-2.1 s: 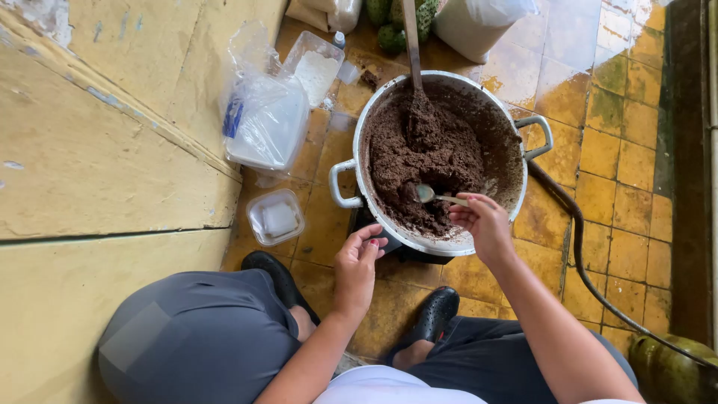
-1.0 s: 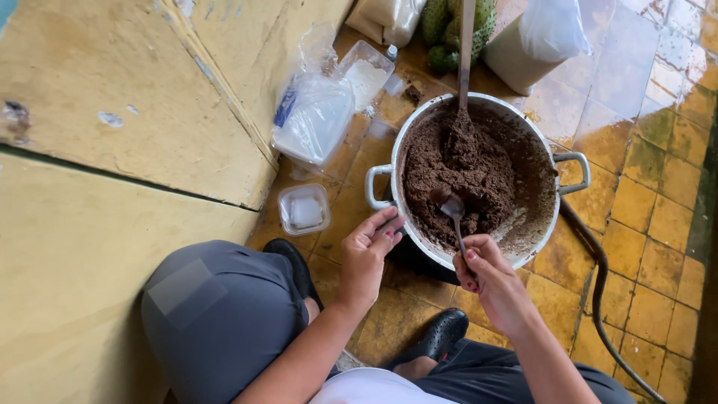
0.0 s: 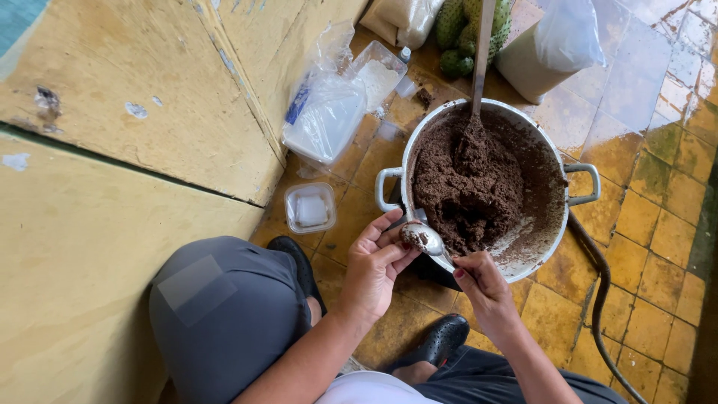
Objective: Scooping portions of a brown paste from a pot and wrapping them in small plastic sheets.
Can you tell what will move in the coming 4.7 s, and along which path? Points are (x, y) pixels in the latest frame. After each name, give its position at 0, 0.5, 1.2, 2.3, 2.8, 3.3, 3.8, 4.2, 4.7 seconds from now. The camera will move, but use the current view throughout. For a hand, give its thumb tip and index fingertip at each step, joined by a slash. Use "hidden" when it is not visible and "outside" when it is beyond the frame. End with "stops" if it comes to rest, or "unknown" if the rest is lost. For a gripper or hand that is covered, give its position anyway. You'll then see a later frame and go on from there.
metal spoon: (440, 250) (444, 249) (459, 244) (463, 253) (462, 249) (501, 223) (480, 251) (496, 254) (496, 254)
small plastic sheet with paste: (413, 233) (411, 233) (415, 233) (416, 232) (419, 234) (419, 232) (417, 237) (434, 253) (434, 262)
left hand: (406, 247)/(401, 213) (402, 247)/(398, 213) (404, 245)/(407, 216) (407, 242)/(406, 214) (405, 247)/(410, 216) (408, 245)/(409, 215) (407, 251)/(404, 215) (415, 263)/(411, 224) (417, 254)/(427, 247)
right hand: (459, 273)/(453, 269) (463, 271)/(459, 268) (485, 266)/(484, 259) (490, 268)/(490, 262) (488, 267)/(487, 260) (517, 260)/(518, 248) (480, 269)/(483, 266) (462, 267)/(450, 251) (444, 274)/(443, 253)

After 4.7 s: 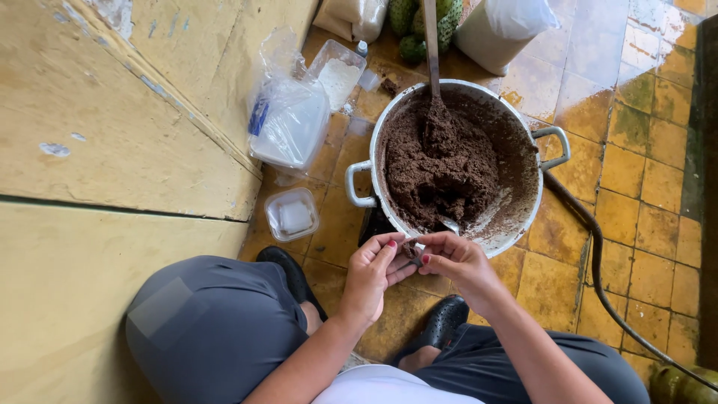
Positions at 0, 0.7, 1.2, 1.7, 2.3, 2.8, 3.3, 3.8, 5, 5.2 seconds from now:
small plastic sheet with paste: (412, 249) (409, 251) (416, 257) (416, 260) (418, 262) (426, 275) (427, 278) (429, 281) (419, 264) (423, 273)
left hand: (394, 244)/(403, 236) (392, 241)/(403, 236) (419, 267)/(417, 243) (416, 264)/(413, 248) (415, 267)/(415, 248) (418, 282)/(426, 263) (419, 284)/(427, 267) (424, 287)/(429, 270) (410, 259)/(416, 244) (415, 267)/(422, 259)
right hand: (422, 259)/(419, 239) (437, 256)/(411, 240) (437, 263)/(424, 250) (436, 279)/(437, 265) (443, 274)/(443, 272) (441, 279)/(435, 249) (439, 281)/(418, 247) (444, 281)/(414, 249) (429, 266)/(427, 263) (432, 263)/(429, 266)

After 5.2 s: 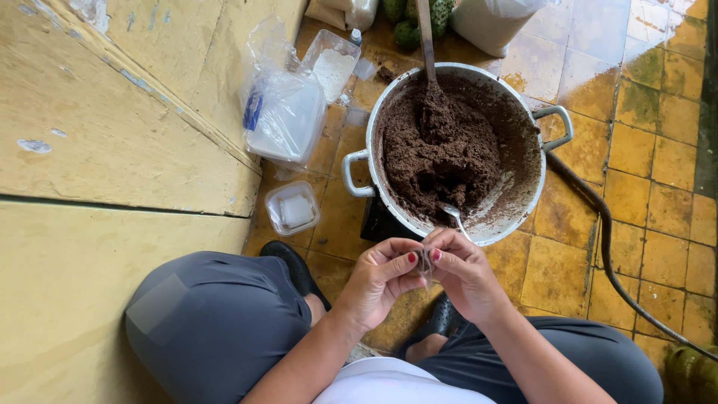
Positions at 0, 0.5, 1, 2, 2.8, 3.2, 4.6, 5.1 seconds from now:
small plastic sheet with paste: (423, 261) (421, 264) (421, 266) (417, 257) (405, 242) (403, 216) (414, 218) (416, 226)
left hand: (415, 255)/(422, 247) (414, 251)/(416, 251) (412, 254)/(415, 258) (407, 249)/(412, 248) (395, 242)/(399, 233) (393, 218)/(395, 210) (405, 222)/(409, 214) (411, 234)/(414, 217)
right hand: (431, 250)/(429, 254) (428, 252)/(428, 255) (432, 257)/(429, 263) (428, 257)/(429, 246) (414, 256)/(411, 238) (413, 231)/(409, 215) (424, 229)/(422, 212) (428, 234)/(422, 221)

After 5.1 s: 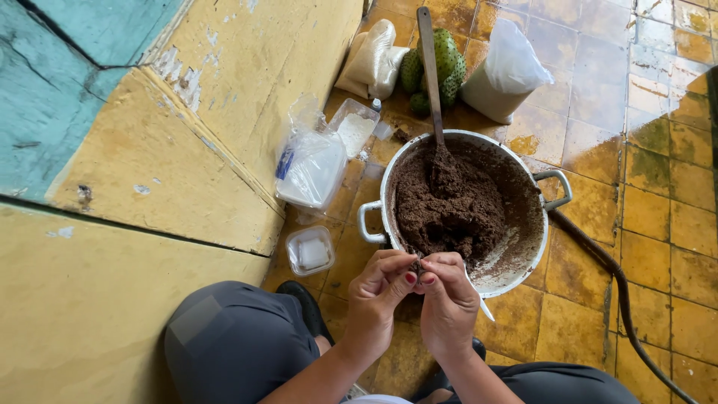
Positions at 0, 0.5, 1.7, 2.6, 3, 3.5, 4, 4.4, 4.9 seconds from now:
left hand: (413, 276)/(416, 261) (414, 279)/(419, 267) (416, 281)/(419, 268) (415, 284)/(418, 276) (415, 280)/(416, 275) (414, 278)/(417, 274) (403, 266)/(405, 255) (412, 280)/(415, 273) (412, 278)/(414, 274)

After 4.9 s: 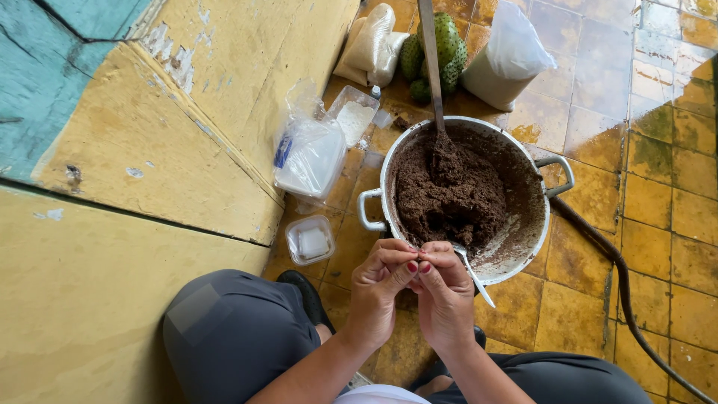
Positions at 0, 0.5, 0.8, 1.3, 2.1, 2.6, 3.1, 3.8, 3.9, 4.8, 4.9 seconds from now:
metal spoon: (469, 268) (469, 268) (469, 268) (469, 268) (469, 268) (469, 268) (469, 268) (473, 248) (472, 242) (448, 224) (447, 224)
small plastic sheet with paste: (418, 260) (421, 257) (456, 247) outside hidden hidden hidden hidden hidden hidden hidden
left hand: (413, 266)/(416, 262) (416, 263)/(416, 258) (403, 260)/(406, 250) (397, 265)/(403, 259) (358, 259)/(359, 245) (206, 307)/(206, 293) (238, 318)/(226, 305) (355, 207)/(363, 199) (397, 178)/(404, 170) (389, 169)/(405, 156) (390, 172)/(408, 159)
right hand: (424, 267)/(425, 260) (426, 263)/(425, 262) (470, 254)/(468, 242) outside outside unknown

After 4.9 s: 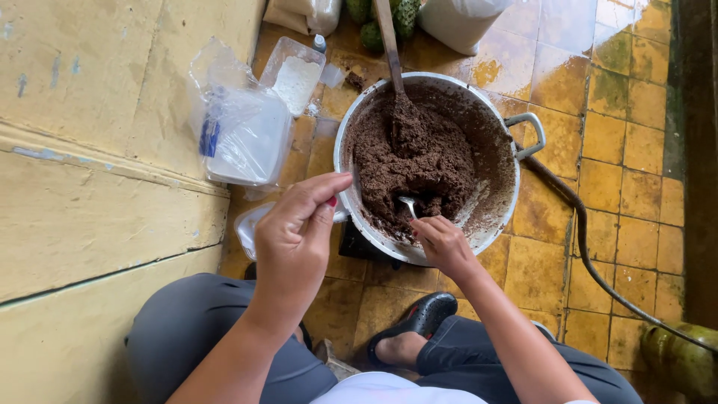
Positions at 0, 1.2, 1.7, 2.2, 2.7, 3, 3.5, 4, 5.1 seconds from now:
metal spoon: (412, 210) (446, 206) (445, 207) (455, 201) (421, 215) (416, 213) (414, 221) (416, 217) (437, 212)
small plastic sheet with paste: hidden (370, 195) (376, 196) (369, 181) (386, 193) (384, 197) (381, 201) (380, 198) (390, 206)
left hand: (330, 199)/(351, 182) (351, 193)/(372, 185) (357, 195)/(375, 185) (367, 203)/(371, 169) (385, 210)/(381, 178) (380, 222)/(379, 180) (375, 221)/(372, 184) (372, 217)/(368, 183) (377, 227)/(379, 181)
right hand: (419, 232)/(410, 225) (481, 213)/(466, 206) (476, 213)/(464, 207) (469, 252)/(459, 220) (442, 251)/(433, 234) (434, 253)/(426, 238) (426, 256)/(422, 242) (430, 254)/(425, 241) (455, 242)/(453, 228)

